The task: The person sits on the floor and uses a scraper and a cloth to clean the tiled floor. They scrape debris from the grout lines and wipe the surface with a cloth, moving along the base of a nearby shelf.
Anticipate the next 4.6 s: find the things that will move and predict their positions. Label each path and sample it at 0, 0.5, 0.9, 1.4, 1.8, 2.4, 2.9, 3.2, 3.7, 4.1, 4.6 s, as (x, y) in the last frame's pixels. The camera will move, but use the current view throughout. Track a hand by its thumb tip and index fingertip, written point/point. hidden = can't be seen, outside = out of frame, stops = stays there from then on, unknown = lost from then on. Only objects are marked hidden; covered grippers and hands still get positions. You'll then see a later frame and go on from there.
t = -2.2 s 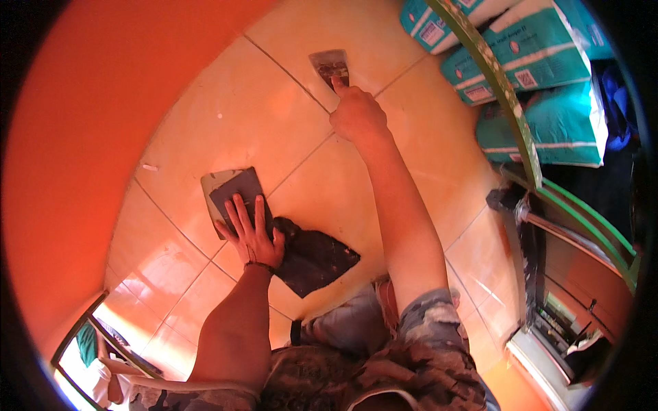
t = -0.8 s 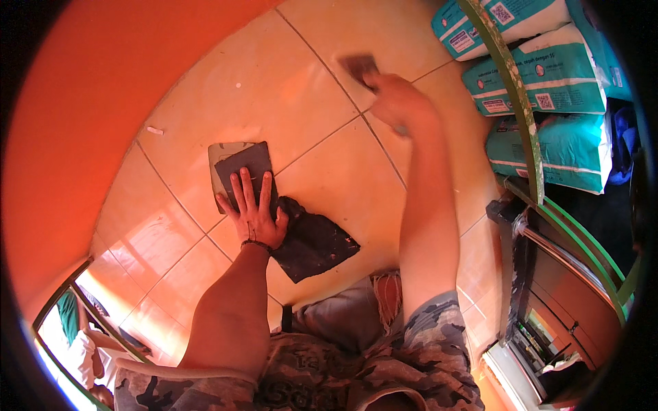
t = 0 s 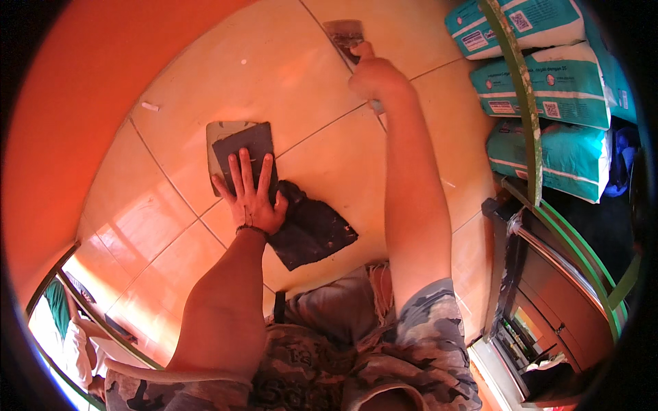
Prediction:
metal scraper: (351, 47) (382, 27) (355, 33) outside (350, 27) (368, 52) (391, 19) (388, 2) outside (366, 34) (434, 58)
right hand: (363, 76)/(360, 47) (396, 60)/(386, 28) (371, 55)/(359, 39) (418, 38)/(406, 5) (369, 47)/(362, 34) (375, 80)/(372, 55) (407, 64)/(392, 28) (338, 51)/(337, 44) (378, 30)/(369, 9) (364, 62)/(359, 53) (436, 85)/(439, 56)

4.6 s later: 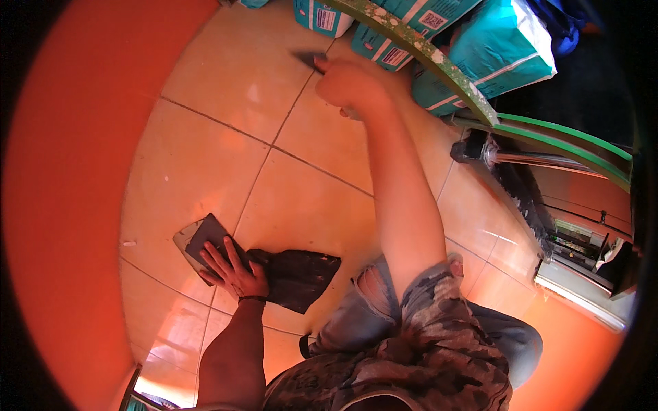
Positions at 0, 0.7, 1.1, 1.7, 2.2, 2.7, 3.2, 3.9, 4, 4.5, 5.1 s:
metal scraper: (315, 63) (317, 38) (325, 45) (316, 57) (231, 143) (241, 88) (250, 115) (252, 120) (251, 106) (279, 77) (290, 131)
left hand: (251, 261)/(225, 236) (253, 265)/(226, 239) (258, 260)/(231, 233) (260, 263)/(234, 234) (262, 260)/(234, 233) (263, 258)/(235, 231) (265, 260)/(236, 234) (267, 254)/(239, 228) (265, 253)/(237, 227) (265, 250)/(235, 227) (257, 242)/(226, 223)
right hand: (329, 87)/(321, 56) (326, 68)/(321, 43) (341, 69)/(348, 72) (324, 79)/(324, 62) (271, 171)/(247, 134) (255, 102)/(249, 87) (267, 134)/(254, 101) (273, 146)/(255, 108) (273, 138)/(259, 113) (299, 111)/(279, 76) (319, 155)/(294, 117)

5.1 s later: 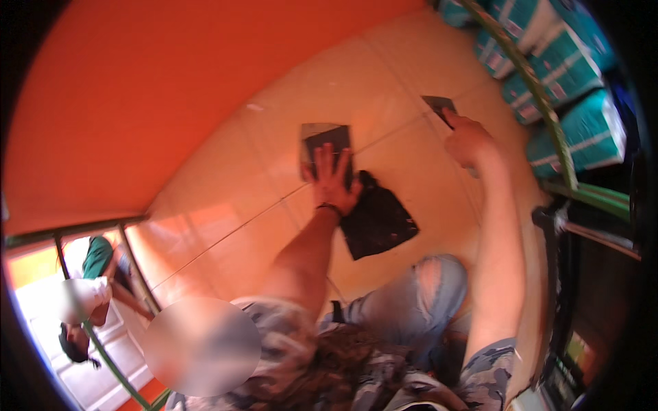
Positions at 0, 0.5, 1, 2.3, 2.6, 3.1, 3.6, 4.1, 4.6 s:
metal scraper: (444, 111) (419, 97) (453, 66) (436, 70) (432, 89) (445, 70) (418, 69) (429, 78) (440, 50)
stacked sandpaper sheets: (326, 153) (326, 112) (329, 107) stops
black cloth: (376, 220) (362, 188) (364, 180) stops
left hand: (357, 181)/(346, 148) (348, 147)/(339, 114) (341, 152)/(336, 118) (345, 153)/(341, 119) (347, 151)/(343, 115) unknown
right hand: (456, 136)/(449, 106) (423, 115)/(422, 100) (463, 106)/(453, 73) (448, 86)/(437, 66) (443, 102)/(438, 90) (467, 89)/(449, 69) (443, 80)/(429, 73) (451, 88)/(435, 81) (459, 74)/(441, 55)

